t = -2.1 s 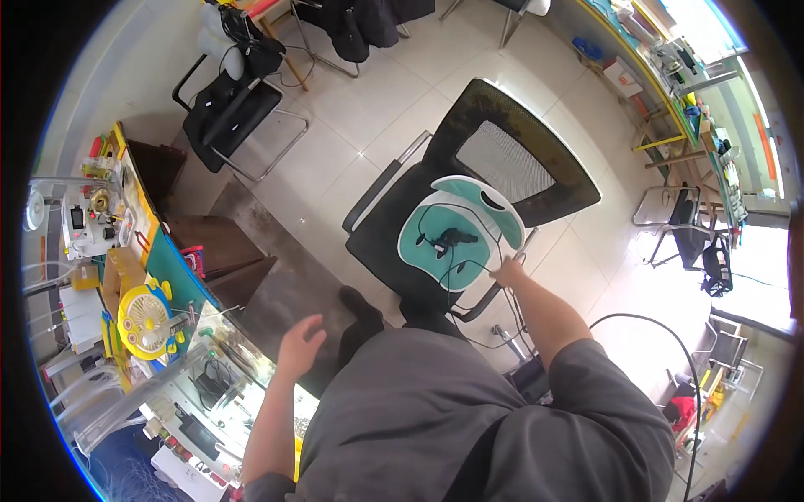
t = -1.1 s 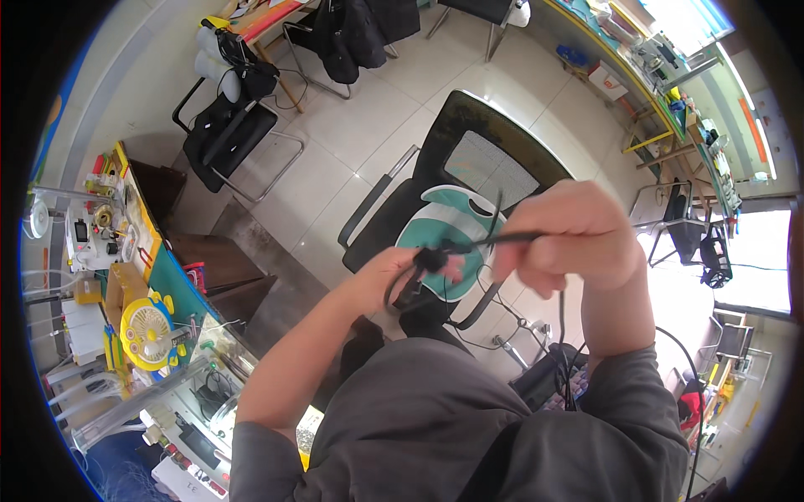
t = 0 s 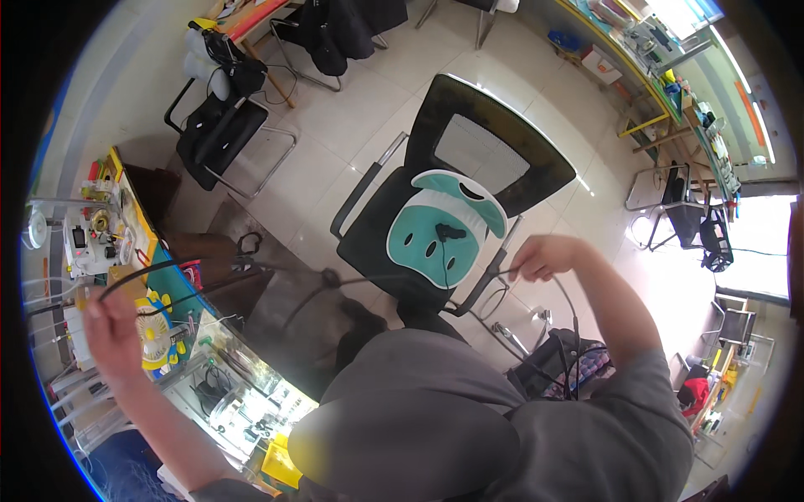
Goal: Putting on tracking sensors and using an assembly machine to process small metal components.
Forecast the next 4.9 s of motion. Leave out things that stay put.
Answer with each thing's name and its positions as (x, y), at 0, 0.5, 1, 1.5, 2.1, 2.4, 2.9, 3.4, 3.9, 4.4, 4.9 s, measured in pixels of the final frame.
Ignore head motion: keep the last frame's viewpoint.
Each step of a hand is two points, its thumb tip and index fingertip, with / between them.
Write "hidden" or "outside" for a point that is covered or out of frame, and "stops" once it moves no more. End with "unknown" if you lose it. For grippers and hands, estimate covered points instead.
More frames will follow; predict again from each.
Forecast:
black wrist sensor with strap and cable: (246, 251) (429, 248) (384, 262) (307, 286) (188, 288) (239, 281) (228, 351) (242, 357) (167, 279) (257, 238) (239, 219)
left hand: (90, 307)/(108, 304) (345, 287)/(332, 298) (534, 220)/(540, 203) (83, 102)/(99, 78) (182, 183)/(182, 193) (204, 199)/(209, 208) (123, 235)/(131, 177) (220, 233)/(227, 238) (87, 222)/(105, 221) (162, 174)/(162, 184) (212, 206)/(208, 207)
right hand: (528, 277)/(516, 281) (628, 160)/(604, 193) (620, 225)/(621, 261) (785, 250)/(774, 271) unknown

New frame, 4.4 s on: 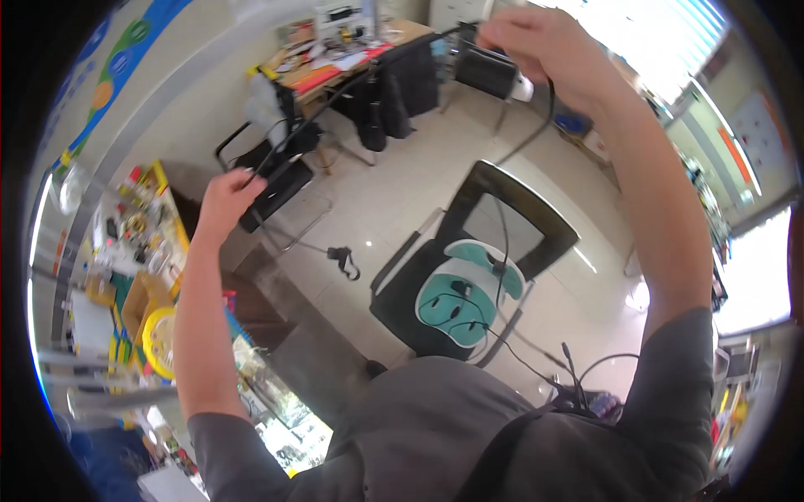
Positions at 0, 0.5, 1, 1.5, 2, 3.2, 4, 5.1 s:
black wrist sensor with strap and cable: (342, 259) (317, 243) (298, 230) (400, 247) (398, 258) (435, 259) (422, 258) (466, 222)
left hand: (259, 184)/(254, 193) (277, 233)/(271, 234) (258, 183)/(274, 199) (358, 176)/(367, 204) (350, 184)/(366, 202) (431, 278)/(446, 232) (419, 262)/(427, 245) (453, 303)/(440, 293)
right hand: (485, 38)/(483, 45) (619, 39)/(622, 38) (594, 135)/(590, 106) (430, 250)/(417, 217) (436, 270)/(412, 225) (456, 316)/(393, 317) (363, 305)/(281, 289) (416, 143)/(399, 141)

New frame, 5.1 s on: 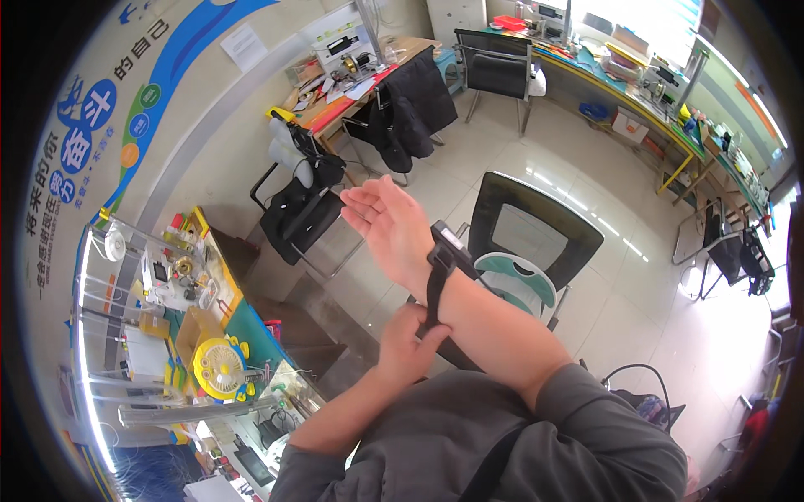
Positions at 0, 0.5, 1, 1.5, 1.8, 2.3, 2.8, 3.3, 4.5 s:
black wrist sensor with strap and cable: (450, 248) (472, 293) (486, 284) (579, 307) (583, 350) (586, 294) (618, 252) (674, 257) hidden
black wrist sensor with strap and cable: (493, 299) (493, 299) (493, 299) (493, 299) (493, 299) (492, 294) (498, 320) (417, 322) (351, 304)
left hand: (443, 328)/(429, 320) (462, 295)/(463, 285) (451, 322)/(448, 313) (404, 354)/(401, 347) (402, 376)/(400, 373) (437, 345)/(433, 330) (458, 263)/(456, 261) (315, 198)/(323, 201) (278, 226)/(275, 235)
right hand: (379, 184)/(366, 185) (375, 272)/(374, 263) (395, 233)/(396, 234) (513, 305)/(520, 296) (531, 365)/(545, 357) (505, 324)/(508, 333) (510, 253)/(513, 262) (561, 292)/(559, 269) unknown

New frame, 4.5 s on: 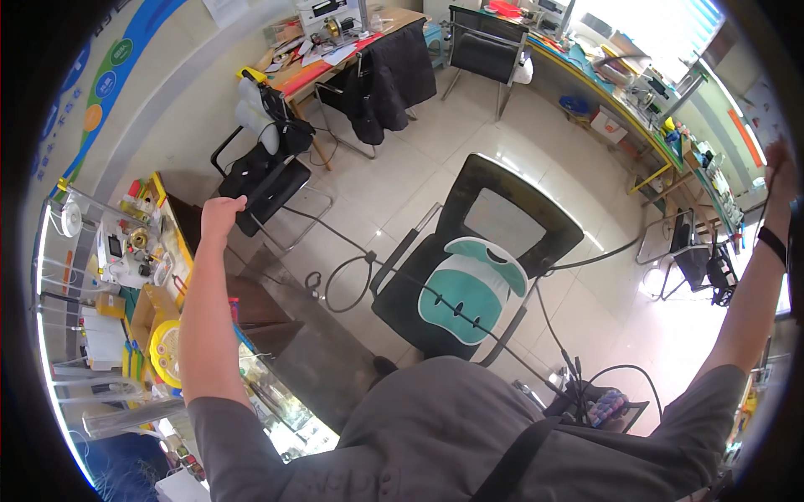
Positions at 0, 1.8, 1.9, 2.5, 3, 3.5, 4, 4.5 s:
black wrist sensor with strap and cable: (776, 241) (689, 270) (685, 268) (639, 265) (683, 259) (644, 239) (655, 296) (666, 285)
black wrist sensor with strap and cable: (314, 284) (304, 327) (312, 328) (460, 339) hidden hidden hidden (445, 345)
left hand: (242, 198)/(237, 207) (293, 270)/(313, 210) (308, 285)/(327, 217) (326, 286)/(325, 263) (352, 335)/(367, 328) (342, 337)/(359, 331) (333, 339)/(363, 293) (354, 291)/(389, 304)

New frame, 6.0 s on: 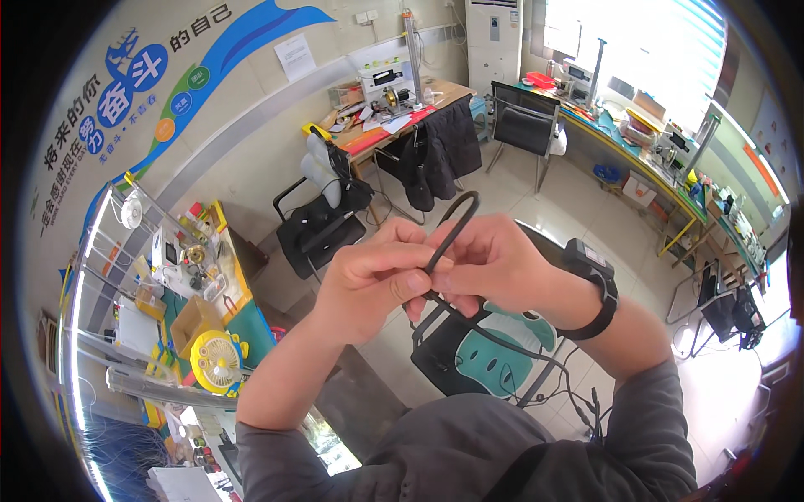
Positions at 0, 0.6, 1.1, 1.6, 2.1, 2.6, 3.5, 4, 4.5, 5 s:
black wrist sensor with strap and cable: (588, 262) (591, 273) (605, 266) (616, 276) (648, 263) (693, 297) (711, 319) (655, 284) (517, 306) (497, 295)
black wrist sensor with strap and cable: hidden hidden hidden hidden (412, 332) (410, 342) (413, 365) (381, 287) (413, 349) (383, 317)
left hand: (424, 282)/(444, 265) (419, 275)/(439, 261) (402, 256)/(423, 246) (416, 259)/(421, 236) (344, 220)/(354, 203) (401, 280)/(411, 263) (380, 353)/(385, 368) (353, 299)/(352, 316) (409, 302)/(409, 302) (348, 323)/(335, 307)
right hand: (438, 278)/(432, 273) (453, 279)/(447, 267) (471, 284)/(468, 279) (483, 285)/(458, 269) (535, 256)/(523, 249) (666, 195)/(634, 218) (700, 181)/(691, 194) (570, 267)/(559, 253) (408, 357)/(393, 339) (410, 268)/(398, 277)

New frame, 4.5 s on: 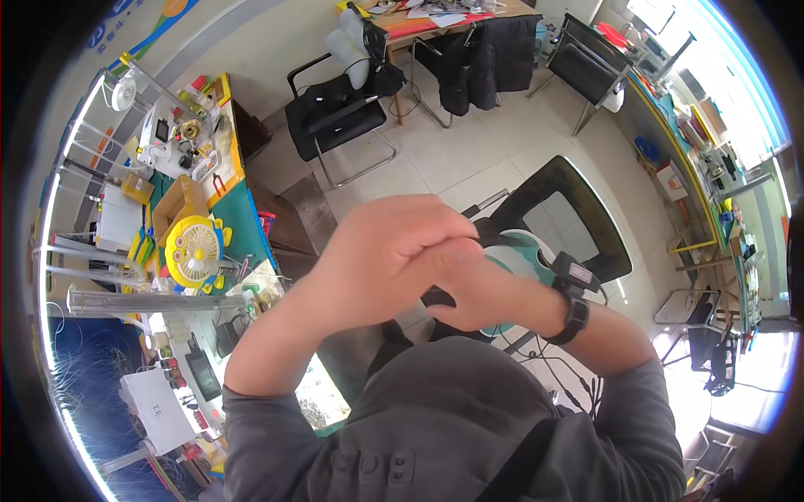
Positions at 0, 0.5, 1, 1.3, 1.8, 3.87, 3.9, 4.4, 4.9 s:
black wrist sensor with strap and cable: (575, 274) (558, 253) (537, 294) (608, 271) (568, 217) (557, 298) (557, 297) (524, 300) (580, 311)
black wrist sensor with strap and cable: (440, 296) (402, 236) (362, 200) (278, 152) (323, 185) (364, 237) (364, 237) (367, 305) (355, 282)
left hand: (462, 239)/(459, 236) (352, 233)/(339, 209) (387, 200)/(363, 185) (315, 168)/(283, 121) (364, 228)/(348, 136) (441, 148)/(450, 115) (432, 145)/(453, 114) (570, 269)/(598, 250) (449, 231)/(449, 222)
right hand: (424, 296)/(410, 269) (455, 180)/(434, 188) (413, 281)/(391, 266) (470, 264)/(453, 255) (382, 231)/(380, 199) (414, 326)/(414, 311) (417, 316)/(416, 300) (424, 288)/(381, 285) (446, 347)/(423, 312)

